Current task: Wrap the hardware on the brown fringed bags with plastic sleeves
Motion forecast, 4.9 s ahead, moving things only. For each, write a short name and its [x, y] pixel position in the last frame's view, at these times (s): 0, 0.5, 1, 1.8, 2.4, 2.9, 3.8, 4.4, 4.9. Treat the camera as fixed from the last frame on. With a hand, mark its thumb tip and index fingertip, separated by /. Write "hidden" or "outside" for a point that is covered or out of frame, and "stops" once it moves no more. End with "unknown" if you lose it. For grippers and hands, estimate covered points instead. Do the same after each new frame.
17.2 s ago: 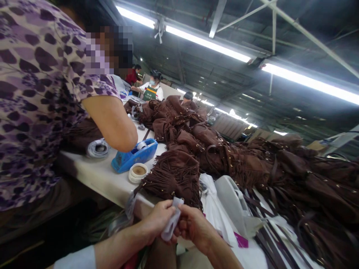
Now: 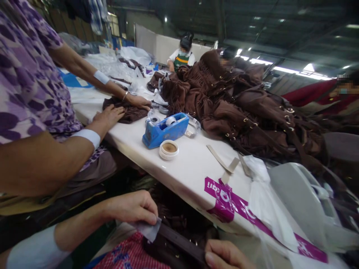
brown fringed bag with long strap: [177, 247] [175, 245] [169, 248] [165, 240] [157, 233] [156, 233] [165, 227] [163, 215] [160, 209]
translucent plastic sleeve: [148, 227] [152, 224] [163, 230] [159, 214] [139, 207] [139, 216] [148, 210] [127, 206] [121, 245]
left hand: [156, 228]/[156, 235] [160, 223]/[158, 231] [167, 223]/[164, 230] [164, 207]/[159, 216] [147, 201]/[139, 213] [147, 209]/[136, 219] [153, 201]/[145, 211] [130, 199]/[121, 210] [106, 264]/[108, 262]

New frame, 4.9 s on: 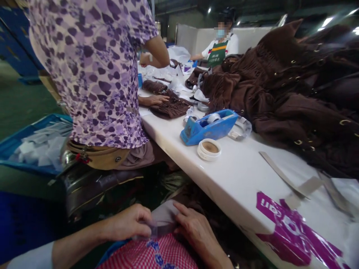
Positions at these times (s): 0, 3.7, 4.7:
left hand: [146, 237]/[147, 237] [300, 234]/[347, 192] unknown

